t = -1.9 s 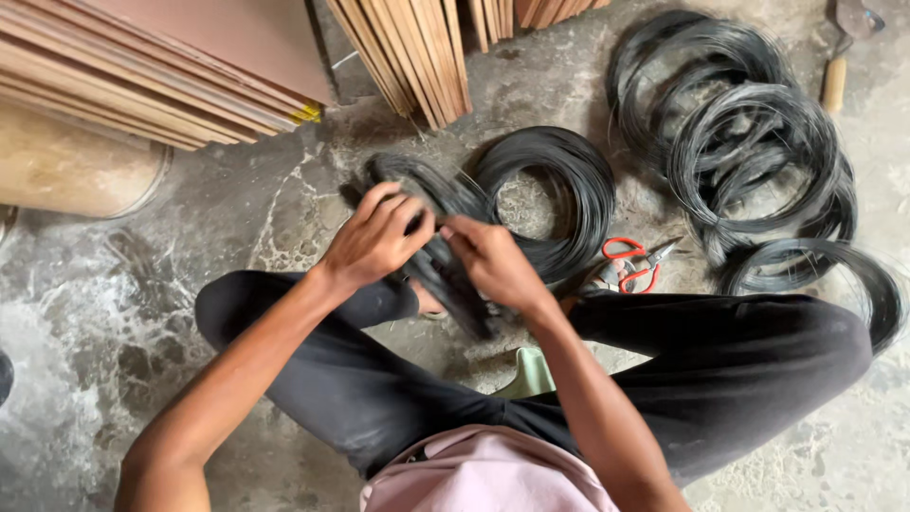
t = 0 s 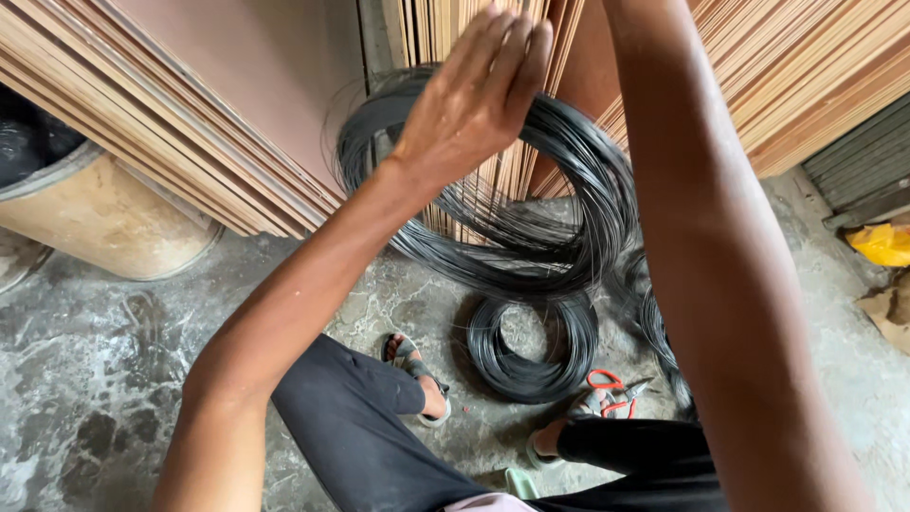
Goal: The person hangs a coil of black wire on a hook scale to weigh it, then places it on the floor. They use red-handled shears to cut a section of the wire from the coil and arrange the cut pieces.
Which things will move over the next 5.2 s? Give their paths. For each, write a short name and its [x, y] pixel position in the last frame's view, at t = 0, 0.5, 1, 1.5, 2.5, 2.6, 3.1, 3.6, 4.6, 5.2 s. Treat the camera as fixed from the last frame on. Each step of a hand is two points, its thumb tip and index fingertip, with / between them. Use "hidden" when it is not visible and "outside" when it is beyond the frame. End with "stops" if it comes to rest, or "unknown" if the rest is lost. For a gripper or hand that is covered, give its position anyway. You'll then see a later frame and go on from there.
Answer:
loose black wire coil: [486, 185] [495, 111] [482, 72] [469, 82] [482, 107] [483, 108] [494, 112] [506, 103] [509, 102] [494, 110]
left hand: [532, 54]/[544, 30] outside outside outside outside outside [475, 7]/outside [517, 53]/outside [460, 40]/outside [486, 21]/outside

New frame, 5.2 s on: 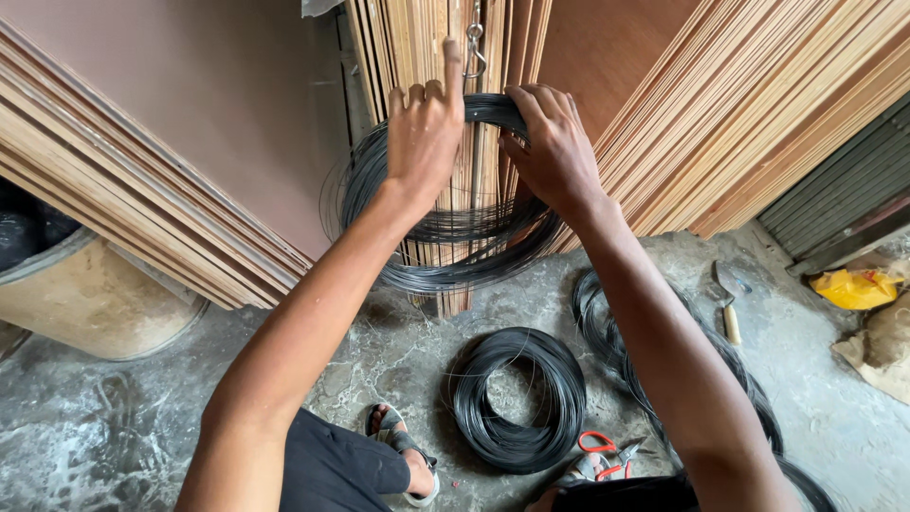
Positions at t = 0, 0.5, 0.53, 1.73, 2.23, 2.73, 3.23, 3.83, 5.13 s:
loose black wire coil: [452, 195] [453, 197] [454, 197] [443, 197] [438, 179] [454, 229] [467, 253] [480, 199] [467, 209]
digital hanging hook scale: [475, 36] [475, 36] [475, 36] hidden hidden hidden [498, 110] [498, 70] [471, 49]
left hand: [442, 124]/[446, 40] [440, 116]/[450, 88] [441, 115]/[451, 89] [428, 90]/[445, 76] [418, 67]/[432, 45] [415, 133]/[442, 115] [443, 155]/[454, 139] [455, 90]/[468, 56] [473, 76]/[471, 54]

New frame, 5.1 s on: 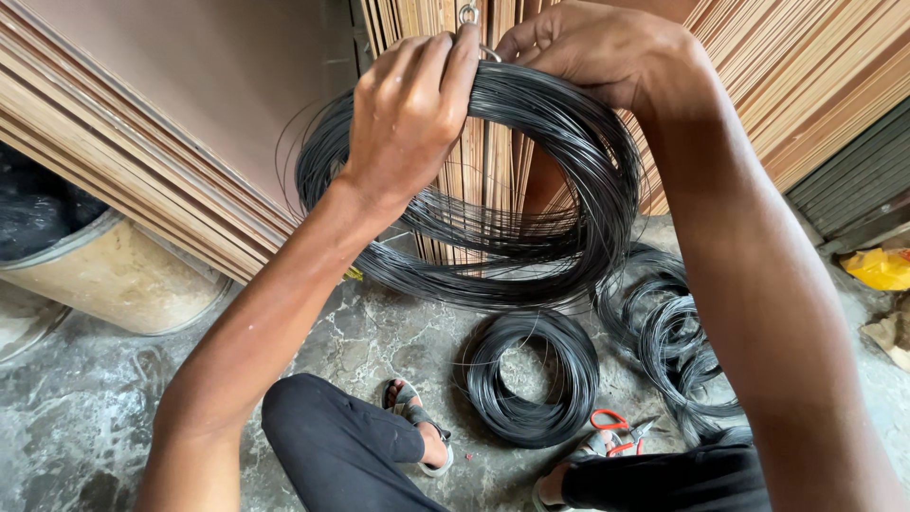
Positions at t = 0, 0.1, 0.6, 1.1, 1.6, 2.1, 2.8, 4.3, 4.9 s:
loose black wire coil: [468, 186] [465, 185] [469, 219] [473, 314] [474, 343] [459, 354] [440, 358] [459, 346] [458, 352]
left hand: [470, 48]/[467, 25] [457, 39]/[464, 17] [457, 94]/[472, 70] [471, 243]/[484, 231] [481, 310]/[482, 306] [463, 345]/[463, 342] [431, 351]/[429, 349] [449, 337]/[452, 342] [461, 342]/[463, 343]
right hand: [500, 93]/[496, 88] [505, 102]/[492, 90] [522, 60]/[536, 108] [497, 273]/[484, 278] [486, 332]/[481, 334] [464, 379]/[458, 379] [531, 393]/[531, 406] [560, 394]/[566, 398] [460, 371]/[455, 373]

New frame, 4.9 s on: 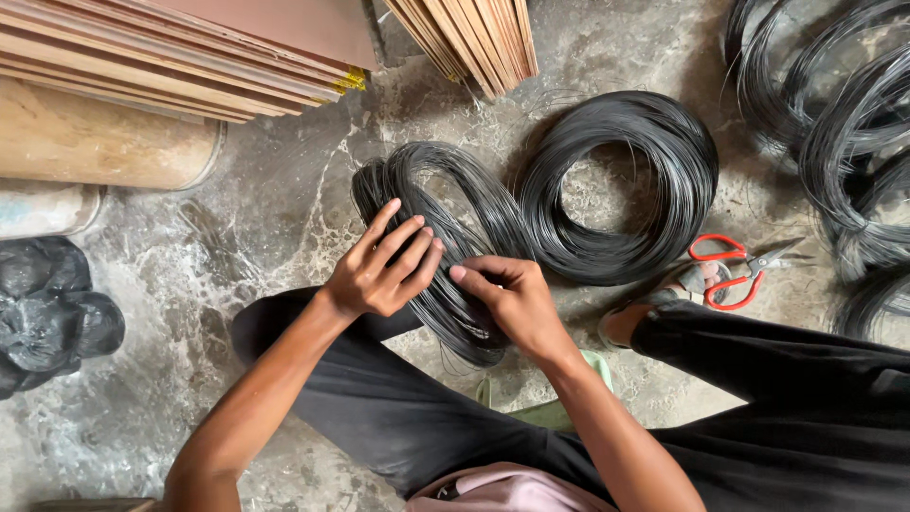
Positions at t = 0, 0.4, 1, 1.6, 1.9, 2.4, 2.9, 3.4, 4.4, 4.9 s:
loose black wire coil: [441, 252] [445, 248] [430, 248] [435, 262] [420, 253] [427, 255] [442, 263] [428, 264] [389, 251] [399, 253]
thin bundle of black wire loops: hidden hidden [482, 224] [516, 230] [564, 200] [510, 226] [498, 218] [566, 209] hidden hidden
left hand: [436, 244]/[440, 246] [442, 245]/[447, 246] [440, 247]/[444, 250] [433, 258]/[436, 266] [418, 252]/[423, 257] [426, 252]/[436, 258] [450, 280]/[467, 282] [421, 274]/[423, 278] [371, 262]/[371, 274] [380, 271]/[376, 285]
right hand: [453, 276]/[446, 277] [469, 267]/[466, 275] [482, 262]/[475, 276] [523, 235]/[527, 231] [605, 189]/[594, 199] [492, 228]/[490, 233] [453, 248]/[456, 248] [577, 197]/[579, 197] [662, 178]/[684, 170] [684, 187]/[701, 173]

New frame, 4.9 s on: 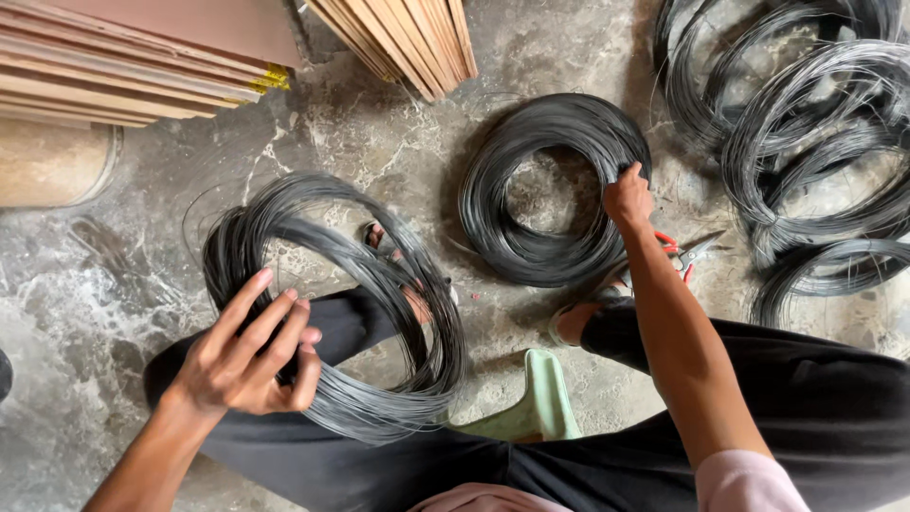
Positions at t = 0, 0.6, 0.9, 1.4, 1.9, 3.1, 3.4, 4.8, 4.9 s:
loose black wire coil: [337, 306] [352, 276] [361, 296] [411, 330] [418, 362] hidden hidden hidden hidden
left hand: [316, 329]/[312, 348] [342, 289]/[346, 299] [359, 297]/[361, 301] [407, 327]/[405, 318] [423, 338]/[422, 337] unknown
right hand: [621, 188]/[635, 173] [613, 193]/[649, 168] [617, 205]/[646, 180] [553, 207]/[556, 201] [446, 405]/[469, 316] unknown

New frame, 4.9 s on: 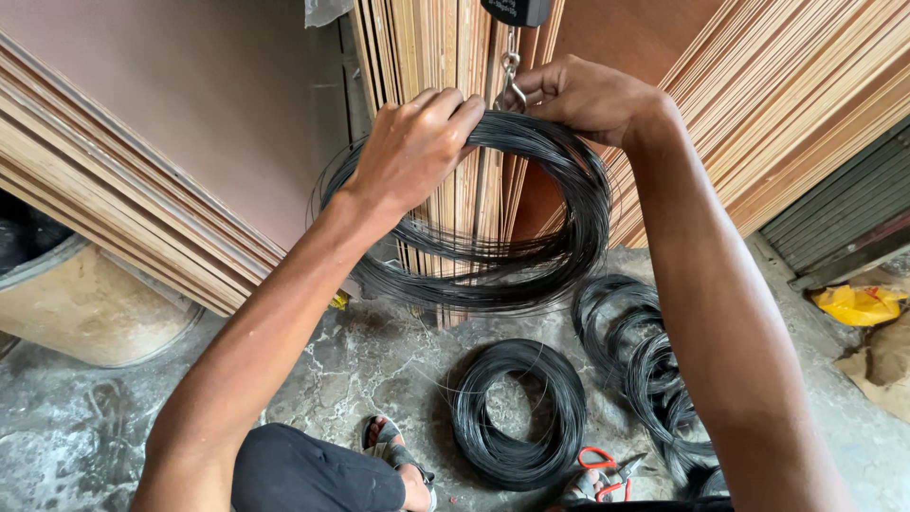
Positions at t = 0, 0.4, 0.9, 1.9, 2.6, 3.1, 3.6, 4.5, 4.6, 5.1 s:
loose black wire coil: [466, 212] [473, 219] [467, 218] [463, 210] [479, 220] [484, 223] [477, 227] [470, 199] [470, 200] [478, 207]
digital hanging hook scale: [515, 16] [510, 20] outside stops
left hand: [455, 113]/[473, 100] [457, 127]/[470, 111] [465, 132]/[476, 123] [457, 159]/[467, 111] [481, 154]/[470, 129] [487, 164]/[476, 149] [488, 172]/[480, 144] [490, 147]/[460, 66] [491, 145]/[462, 67] [498, 154]/[479, 71]
right hand: [505, 128]/[492, 127] [518, 101]/[493, 120] [513, 156]/[519, 88] [503, 163]/[504, 107] [493, 157]/[498, 121] [495, 154]/[497, 129] [498, 154]/[503, 136] [501, 151]/[511, 92] [504, 150]/[516, 89] [510, 149]/[530, 76]

